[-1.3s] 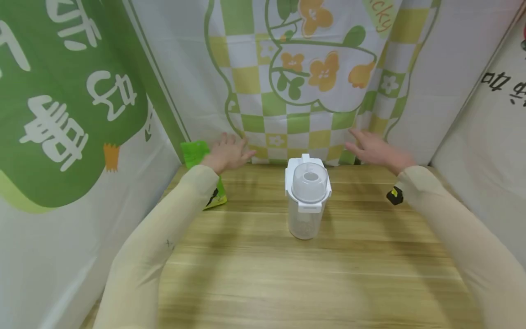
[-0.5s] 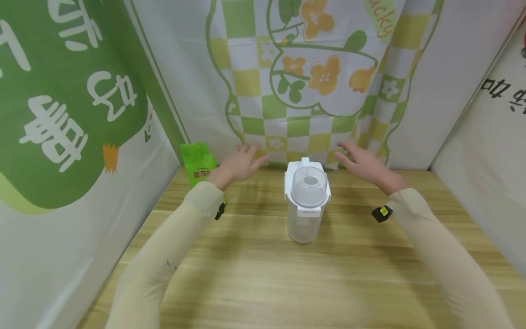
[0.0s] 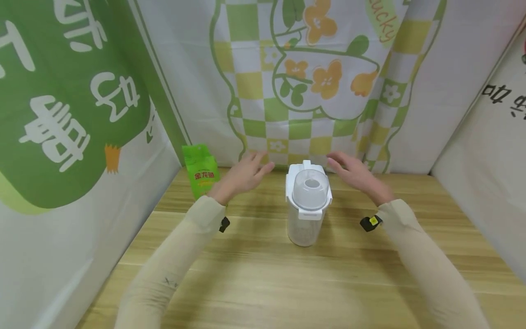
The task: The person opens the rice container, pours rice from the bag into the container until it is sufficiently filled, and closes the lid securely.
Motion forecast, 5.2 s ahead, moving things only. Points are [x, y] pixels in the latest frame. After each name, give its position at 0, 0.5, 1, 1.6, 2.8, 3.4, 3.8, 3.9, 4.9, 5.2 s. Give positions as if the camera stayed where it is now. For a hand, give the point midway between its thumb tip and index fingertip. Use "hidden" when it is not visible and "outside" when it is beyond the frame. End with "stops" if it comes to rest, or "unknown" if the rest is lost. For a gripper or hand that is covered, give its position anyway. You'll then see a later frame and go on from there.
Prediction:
left hand: [264, 157] [277, 164] [284, 177] [290, 197] [294, 198] [296, 189] stops
right hand: [319, 158] [314, 163] [310, 166] [313, 177] [319, 205] [312, 218] stops

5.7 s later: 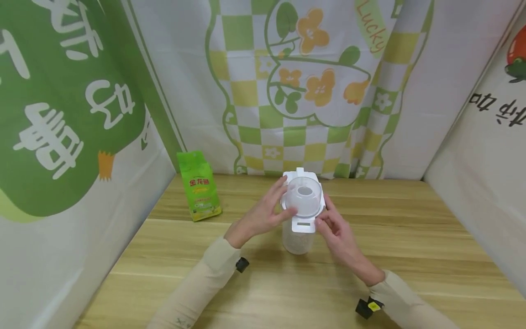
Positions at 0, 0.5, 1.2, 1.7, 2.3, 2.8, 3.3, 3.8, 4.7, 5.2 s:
clear plastic rice container: [298, 238] [299, 237] [299, 237] [298, 238] [299, 237] [303, 236] [304, 231] [304, 224] [303, 219] [303, 219]
white container lid with clear cup: [303, 197] [304, 197] [305, 197] [304, 197] [304, 199] [308, 201] [306, 197] [305, 192] [307, 187] [307, 187]
left hand: [287, 197] [291, 191] [306, 189] [305, 191] [302, 193] [300, 194] [293, 193] [284, 185] [287, 177] [289, 176]
right hand: [308, 221] [318, 203] [320, 183] [320, 180] [322, 176] [321, 178] [323, 187] [327, 193] [325, 200] [322, 203]

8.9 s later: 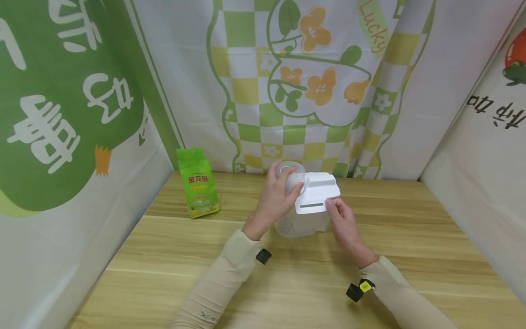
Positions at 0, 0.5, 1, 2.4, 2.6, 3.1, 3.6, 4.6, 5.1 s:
left hand: [291, 176] [291, 177] [293, 177] [289, 178] [289, 178] [288, 177] [284, 175] [280, 169] [289, 178]
right hand: [318, 203] [320, 204] [319, 205] [329, 189] [329, 189] [329, 192] [326, 196] [318, 205] [317, 207]

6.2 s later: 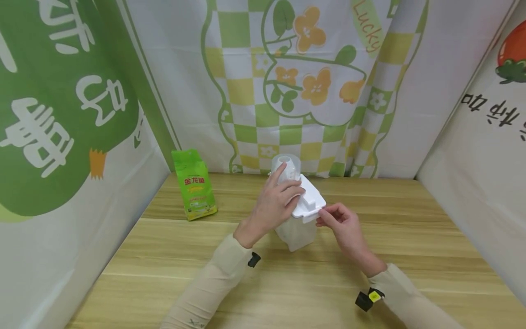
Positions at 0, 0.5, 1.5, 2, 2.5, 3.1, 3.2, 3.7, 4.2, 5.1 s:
left hand: [293, 192] [293, 193] [290, 194] [289, 192] [294, 196] [293, 197] [292, 198] [289, 197] [286, 196] [280, 193]
right hand: [312, 211] [312, 211] [313, 206] [312, 206] [307, 211] [312, 212] [314, 209] [319, 197] [318, 195] [315, 198]

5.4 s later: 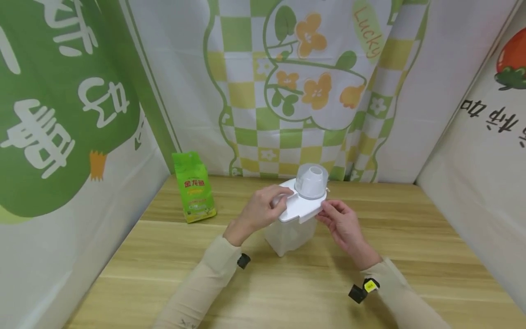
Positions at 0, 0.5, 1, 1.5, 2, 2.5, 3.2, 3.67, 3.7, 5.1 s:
left hand: [282, 197] [282, 197] [283, 198] [280, 198] [263, 208] [278, 220] [279, 220] [279, 220] [280, 220] [272, 219]
right hand: [315, 202] [316, 202] [316, 204] [316, 205] [316, 207] [317, 208] [322, 187] [315, 176] [313, 176] [311, 171]

